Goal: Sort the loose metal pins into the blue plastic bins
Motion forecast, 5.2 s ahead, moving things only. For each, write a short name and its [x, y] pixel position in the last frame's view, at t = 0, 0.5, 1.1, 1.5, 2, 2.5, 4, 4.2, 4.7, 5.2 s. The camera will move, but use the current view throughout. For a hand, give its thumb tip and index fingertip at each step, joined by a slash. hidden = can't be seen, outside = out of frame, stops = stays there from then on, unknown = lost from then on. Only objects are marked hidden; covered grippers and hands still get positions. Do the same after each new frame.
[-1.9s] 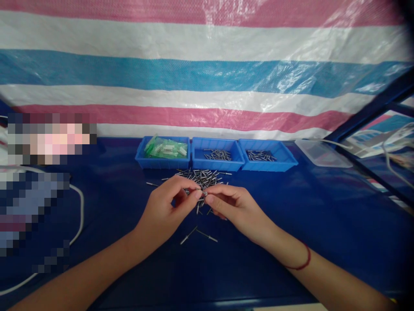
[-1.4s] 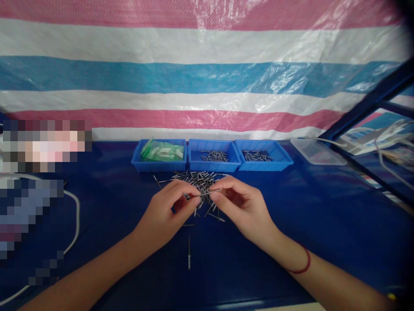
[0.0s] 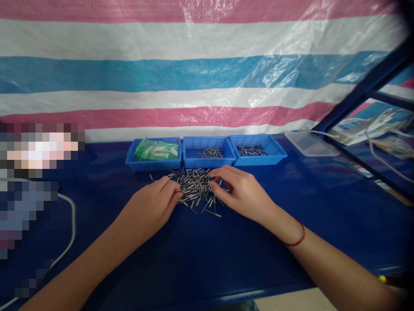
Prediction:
silver metal pin: [180, 195] [195, 195] [197, 198] [193, 195] hidden hidden hidden hidden hidden hidden
left hand: [179, 194]/[177, 199] [193, 198]/[192, 201] [197, 206]/[195, 204] [193, 199]/[190, 197] [189, 206]/[190, 201] [190, 202]/[189, 201] [196, 205]/[195, 197] [196, 212]/[189, 208] [188, 201]/[186, 203] [189, 194]/[189, 199]
right hand: [214, 184]/[208, 178] [199, 198]/[196, 193] [204, 199]/[200, 201] [203, 200]/[201, 203] [253, 143]/[245, 151] [218, 174]/[218, 180] [244, 151]/[238, 152] [264, 139]/[264, 148] [226, 167]/[220, 166] [202, 194]/[200, 194]

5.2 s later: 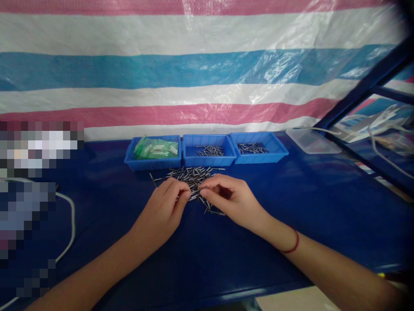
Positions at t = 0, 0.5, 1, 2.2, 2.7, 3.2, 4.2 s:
silver metal pin: [193, 194] [197, 194] [218, 156] hidden hidden hidden hidden
silver metal pin: hidden hidden hidden [195, 191] [197, 190] [208, 184] hidden
left hand: [189, 193]/[189, 198] [195, 200]/[199, 201] [194, 201]/[194, 189] [191, 189]/[194, 186] [194, 193]/[195, 190] [195, 196]/[196, 185] [194, 198]/[194, 198]
right hand: [202, 194]/[200, 193] [203, 198]/[198, 196] [223, 167]/[217, 168] [199, 198]/[194, 202] [199, 198]/[195, 200] [210, 180]/[215, 195] [205, 200]/[202, 200]

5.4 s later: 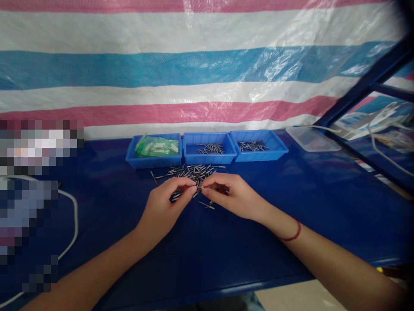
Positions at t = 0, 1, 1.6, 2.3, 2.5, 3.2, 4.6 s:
silver metal pin: [200, 187] [209, 180] hidden hidden hidden hidden hidden
silver metal pin: [154, 177] [154, 177] [154, 177] [154, 177] [154, 177] [154, 177] [201, 194]
left hand: [193, 190]/[194, 187] [194, 193]/[195, 188] [202, 205]/[202, 205] [193, 191]/[195, 191] [191, 189]/[193, 189] [150, 177]/[156, 174] [198, 200]/[199, 200]
right hand: [204, 192]/[202, 195] [211, 180]/[214, 190] [239, 148]/[235, 151] [195, 218]/[195, 207] [189, 222]/[190, 206] [188, 223]/[187, 215] [207, 196]/[204, 197]

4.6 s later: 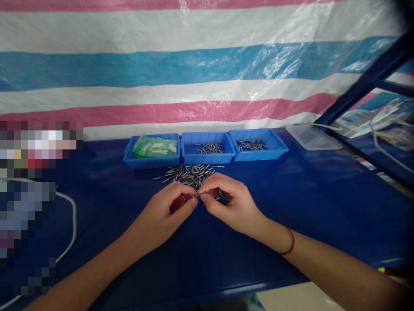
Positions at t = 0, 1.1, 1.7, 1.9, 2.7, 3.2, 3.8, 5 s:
silver metal pin: hidden hidden [195, 193] [196, 194] [199, 174] hidden hidden hidden
left hand: [196, 201]/[197, 201] [184, 204]/[181, 208] [194, 197]/[195, 202] [196, 197]/[198, 200] [193, 198]/[191, 190] [188, 200]/[187, 196] [185, 193]/[188, 193] [199, 199]/[202, 196]
right hand: [204, 197]/[201, 198] [233, 151]/[227, 161] [199, 197]/[197, 196] [199, 197]/[199, 197] [205, 183]/[202, 189] [244, 141]/[241, 149] [210, 172]/[212, 184] [200, 192]/[201, 193]

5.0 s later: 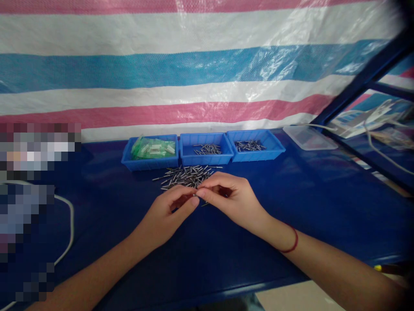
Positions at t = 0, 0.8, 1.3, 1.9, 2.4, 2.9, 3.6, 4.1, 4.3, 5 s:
silver metal pin: [196, 194] [244, 136] hidden hidden hidden hidden hidden hidden hidden hidden
silver metal pin: hidden hidden hidden [195, 194] [195, 190] [196, 190] [216, 161] hidden hidden hidden
left hand: [198, 200]/[201, 197] [197, 210]/[204, 207] [197, 206]/[197, 204] [189, 195]/[189, 198] [190, 193]/[190, 192] [190, 194]/[190, 193] [191, 196]/[193, 186] [193, 201]/[194, 194] [189, 198]/[191, 196] [186, 194]/[186, 194]
right hand: [199, 193]/[200, 194] [242, 142]/[236, 144] [228, 155]/[223, 159] [197, 197]/[201, 206] [198, 192]/[196, 200] [201, 194]/[200, 195] [223, 165]/[219, 164] [235, 149]/[234, 140] [221, 164]/[217, 156] [207, 183]/[202, 184]

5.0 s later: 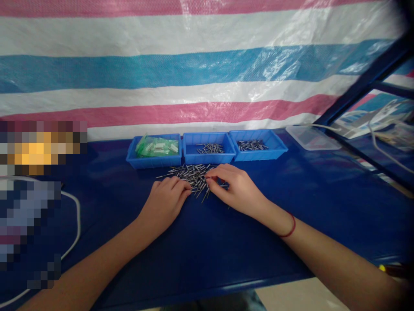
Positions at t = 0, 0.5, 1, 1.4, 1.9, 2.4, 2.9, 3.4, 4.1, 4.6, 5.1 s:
silver metal pin: hidden [197, 189] [193, 190] [235, 138] hidden hidden hidden hidden hidden hidden hidden
left hand: [189, 191]/[189, 192] [195, 192]/[197, 193] [194, 194]/[193, 193] [190, 193]/[194, 187] [189, 189]/[188, 190] [191, 191]/[193, 191] [196, 195]/[196, 194] [195, 193]/[192, 191] [187, 191]/[187, 181] [186, 187]/[187, 187] [191, 190]/[190, 188]
right hand: [210, 181]/[205, 182] [201, 191]/[199, 191] [204, 191]/[199, 191] [234, 148]/[229, 148] [221, 163]/[216, 166] [202, 189]/[200, 187] [204, 190]/[199, 189] [202, 188]/[197, 189] [238, 148]/[231, 152] [211, 174]/[209, 183] [200, 196]/[194, 190]

